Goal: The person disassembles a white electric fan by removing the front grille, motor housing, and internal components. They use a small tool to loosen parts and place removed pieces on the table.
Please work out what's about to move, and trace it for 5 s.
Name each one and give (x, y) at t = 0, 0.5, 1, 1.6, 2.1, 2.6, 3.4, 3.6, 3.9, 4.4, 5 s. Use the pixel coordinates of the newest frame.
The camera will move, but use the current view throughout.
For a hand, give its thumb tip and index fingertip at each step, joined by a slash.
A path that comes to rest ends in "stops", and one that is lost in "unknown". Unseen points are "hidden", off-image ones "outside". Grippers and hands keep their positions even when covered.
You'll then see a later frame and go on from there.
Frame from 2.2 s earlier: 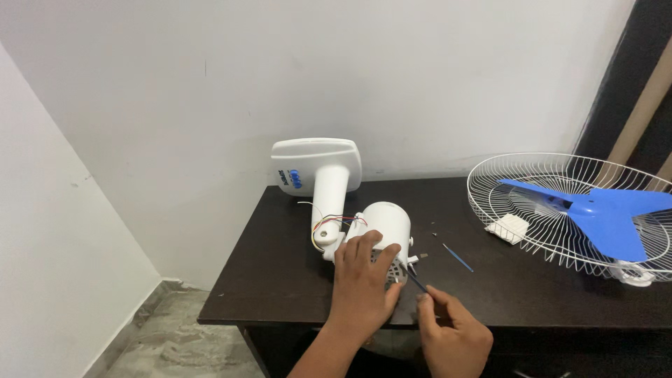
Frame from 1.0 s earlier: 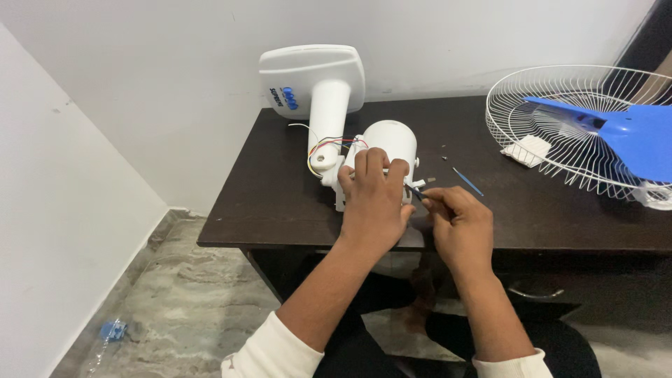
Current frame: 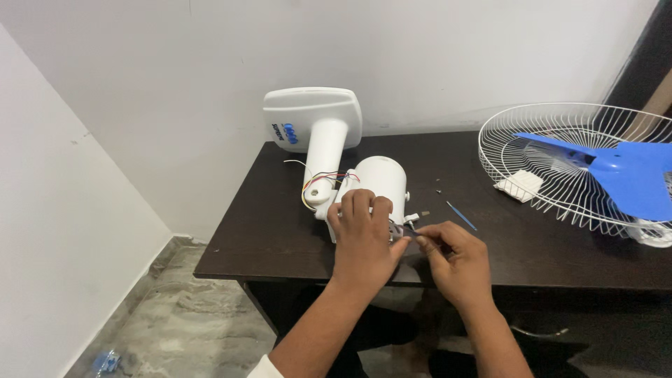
round white perforated motor cover: (393, 228) (368, 228) (371, 234) (373, 231) (372, 234) (373, 237) (376, 245) stops
blue flat pry tool: (414, 236) (435, 211) (430, 212) (423, 213) (415, 215) (414, 223) (416, 233) (416, 232) (417, 230) (416, 232) hidden
left hand: (408, 242)/(389, 208) (351, 223)/(333, 201) (352, 240)/(345, 226) (351, 240)/(348, 227) (353, 242)/(352, 230) (353, 244)/(351, 233) (355, 255)/(353, 245) (356, 255)/(354, 245) (355, 256)/(354, 246) (357, 258)/(359, 244) (355, 261)/(359, 250)
right hand: (420, 239)/(420, 234) (442, 231)/(434, 222) (368, 277)/(410, 224) (367, 269)/(408, 226) (369, 268)/(406, 228) (371, 267)/(407, 237) (375, 269)/(406, 255) (375, 268)/(405, 256) stops

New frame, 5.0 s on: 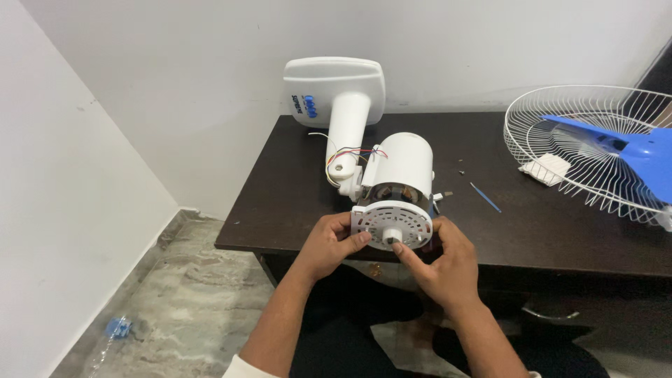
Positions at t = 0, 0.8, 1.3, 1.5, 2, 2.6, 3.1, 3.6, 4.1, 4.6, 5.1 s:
round white perforated motor cover: (392, 226) (390, 229) (391, 232) (392, 233) (391, 238) (438, 218) (574, 150) (559, 157) (556, 170) (569, 171) (569, 171)
left hand: (370, 238)/(373, 227) (369, 239)/(373, 228) (370, 242)/(373, 231) (370, 243)/(373, 232) (367, 245)/(372, 237) (337, 209)/(375, 227) (376, 232)/(382, 231) (379, 240)/(384, 235) (382, 245)/(384, 238) (368, 230)/(374, 232) (378, 234)/(378, 236)
right hand: (393, 247)/(417, 239) (407, 246)/(410, 240) (408, 252)/(410, 241) (408, 256)/(410, 245) (410, 261)/(410, 252) (454, 235)/(444, 223) (572, 179)/(558, 178) (587, 170)/(561, 164) (580, 176)/(546, 181) (514, 194)/(505, 173) (503, 186)/(505, 180)

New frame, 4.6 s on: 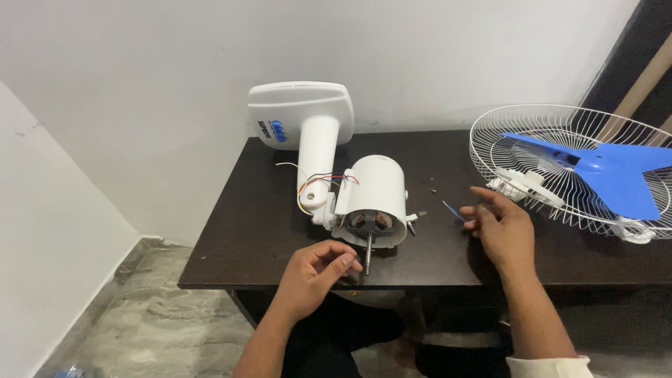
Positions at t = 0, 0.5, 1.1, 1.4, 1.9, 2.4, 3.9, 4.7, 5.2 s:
white fan stand with motor: (315, 175) (315, 175) (315, 175) (313, 176) (313, 153) (307, 143) (323, 143) (329, 145) (338, 147)
white cylindrical motor housing: (374, 191) (374, 191) (374, 191) (370, 191) (365, 194) (322, 199) (310, 211) (312, 214) (316, 217)
blue flat pry tool: hidden (466, 194) (466, 211) (464, 209) (461, 206) (473, 210) stops
left hand: (348, 256)/(354, 257) (358, 259)/(358, 261) (390, 277)/(339, 221) (388, 248)/(319, 198) (342, 210)/(321, 173) (271, 183)/(279, 169) (273, 191)/(272, 169) (267, 191)/(274, 165) (274, 189)/(278, 172)
right hand: (484, 210)/(475, 190) (474, 203)/(475, 196) (465, 214)/(473, 205) (461, 215)/(470, 206) (458, 214)/(466, 207) (454, 211)/(462, 200) (321, 260)/(344, 177) (322, 262)/(348, 181) (338, 255)/(369, 192)

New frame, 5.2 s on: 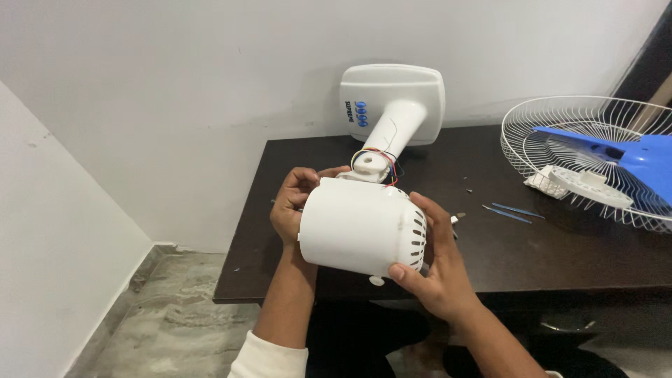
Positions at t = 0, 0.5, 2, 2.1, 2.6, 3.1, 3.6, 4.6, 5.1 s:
white fan stand with motor: (380, 150) (394, 159) (441, 161) (440, 160) (443, 157) (440, 157) (455, 159) (352, 153) (344, 171)
white cylindrical motor housing: (362, 228) (381, 244) (516, 258) (521, 265) (505, 254) (502, 248) (484, 244) (512, 277) (600, 120)
left hand: (311, 197)/(317, 180) (318, 191)/(326, 193) (601, 115)/(590, 106) (595, 116)/(585, 109) (597, 110)/(586, 114) (581, 101)/(572, 102) (562, 82)/(561, 86) (244, 171)/(246, 158) (277, 236)/(277, 229)
right hand: (392, 271)/(417, 199) (415, 280)/(435, 212) (503, 342)/(470, 252) (520, 350)/(482, 238) (494, 321)/(474, 262) (484, 309)/(516, 225) (434, 297)/(524, 221) (449, 301)/(530, 247) (586, 162)/(660, 96)

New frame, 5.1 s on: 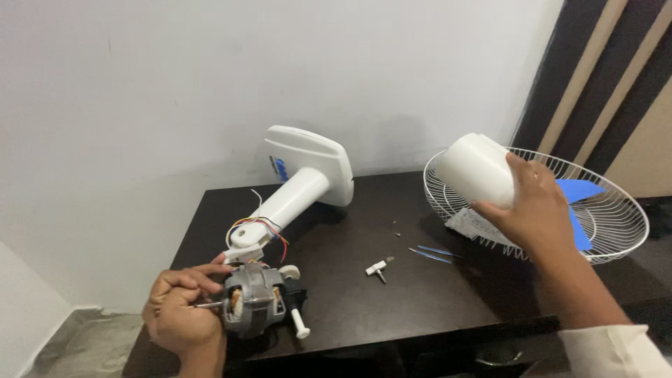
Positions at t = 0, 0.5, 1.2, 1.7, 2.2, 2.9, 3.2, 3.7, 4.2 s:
white fan stand with motor: (268, 220) (262, 231) (262, 231) (262, 231) (258, 229) (271, 228) (277, 232) (278, 230) (270, 230)
white cylindrical motor housing: (479, 172) (475, 187) (469, 189) stops
thin blue metal-tipped tool: (429, 255) (429, 255) (429, 255) (429, 255) (429, 255) (429, 294) (434, 318) (393, 331) hidden
left hand: (194, 291)/(193, 284) (146, 296)/(127, 307) outside/(567, 376) outside (282, 282)/(263, 241) (299, 281)/(296, 245) (306, 285)/(301, 252) (303, 280)/(300, 256) (303, 272)/(295, 258)
right hand: (474, 206)/(518, 154) (479, 217)/(490, 162) (354, 219)/(360, 187) (389, 262)/(393, 240) (451, 291)/(454, 278) (437, 314)/(439, 291) (443, 337)/(440, 316) (397, 330)/(398, 323) (341, 290)/(340, 293)

